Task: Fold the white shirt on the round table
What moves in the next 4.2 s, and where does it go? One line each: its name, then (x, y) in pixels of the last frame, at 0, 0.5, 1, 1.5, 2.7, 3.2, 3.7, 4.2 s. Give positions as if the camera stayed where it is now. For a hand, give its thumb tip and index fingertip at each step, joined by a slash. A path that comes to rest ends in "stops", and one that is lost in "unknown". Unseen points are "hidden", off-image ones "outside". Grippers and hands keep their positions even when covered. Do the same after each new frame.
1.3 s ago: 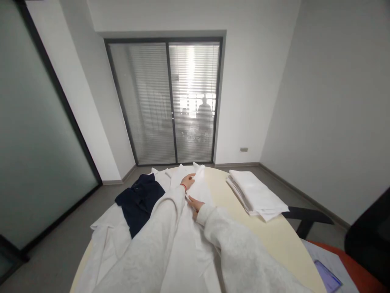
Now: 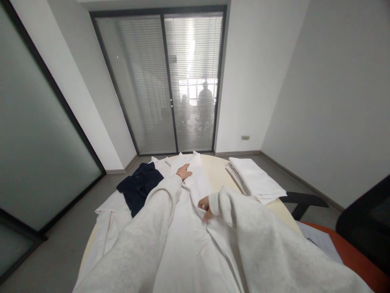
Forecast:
white shirt: (192, 224) (192, 224) (192, 223) (191, 218) (192, 210) (193, 211) (192, 210) (194, 208)
left hand: (191, 174)/(190, 165) (190, 174)/(189, 168) (190, 174)/(190, 168) (191, 176)/(193, 173) (184, 174)/(184, 170) (188, 176)/(191, 171) (189, 174)/(189, 176) (193, 178)/(196, 178)
right hand: (204, 225)/(199, 213) (209, 229)/(210, 224) (197, 198)/(195, 197) (193, 188)/(191, 177) (207, 174)/(208, 174) (194, 178)/(194, 170) (198, 179)/(193, 176) (198, 174)/(195, 168)

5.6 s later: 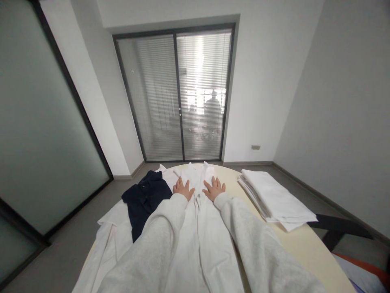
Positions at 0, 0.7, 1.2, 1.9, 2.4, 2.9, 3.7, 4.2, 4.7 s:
left hand: (193, 188)/(188, 181) (195, 186)/(192, 186) (206, 188)/(205, 192) (210, 196)/(214, 195) (211, 195)/(210, 192) (211, 195)/(211, 188) (204, 190)/(207, 188) (200, 188)/(200, 187) (205, 191)/(206, 184)
right hand: (203, 190)/(206, 182) (195, 214)/(200, 199) (207, 203)/(208, 204) (228, 185)/(227, 183) (233, 180)/(231, 182) (225, 174)/(224, 170) (209, 183)/(208, 177) (213, 189)/(209, 183) (211, 184)/(213, 183)

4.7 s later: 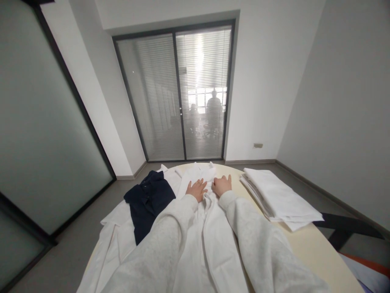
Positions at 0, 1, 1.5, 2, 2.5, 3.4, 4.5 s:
white shirt: (207, 230) (207, 228) (207, 226) (207, 223) (207, 227) (199, 244) (200, 223)
left hand: (206, 191)/(207, 183) (204, 188)/(203, 181) (202, 186)/(200, 181) (203, 188)/(203, 180) (204, 187)/(203, 180) (201, 197)/(200, 195) (189, 180)/(187, 179)
right hand: (213, 183)/(214, 183) (217, 187)/(221, 191) (224, 187)/(223, 187) (221, 178)/(222, 176) (204, 195)/(206, 187) (207, 233)/(207, 232) (213, 181)/(214, 181)

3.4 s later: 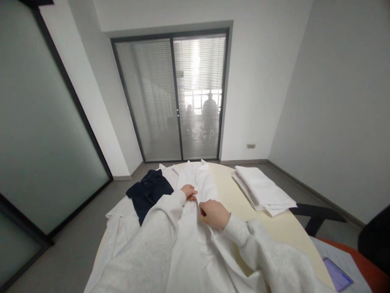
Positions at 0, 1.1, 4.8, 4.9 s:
white shirt: (196, 228) (197, 213) (201, 217) (201, 219)
left hand: (198, 191)/(196, 189) (186, 176)/(185, 176) (186, 187)/(181, 180) (185, 187)/(180, 183)
right hand: (203, 217)/(203, 217) (209, 177)/(209, 177) (216, 191)/(220, 191) (217, 191)/(222, 193)

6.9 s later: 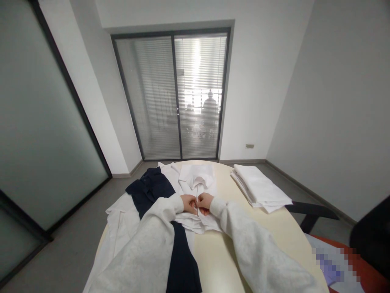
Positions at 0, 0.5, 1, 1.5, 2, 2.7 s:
left hand: (197, 215)/(196, 207) (201, 204)/(203, 192) (184, 221)/(182, 214) (178, 221)/(177, 218) (171, 221)/(171, 215) (188, 201)/(180, 197)
right hand: (195, 205)/(200, 208) (205, 217)/(200, 212) (209, 210)/(210, 202) (193, 207)/(192, 195) (195, 206)/(193, 194) (198, 202)/(197, 191)

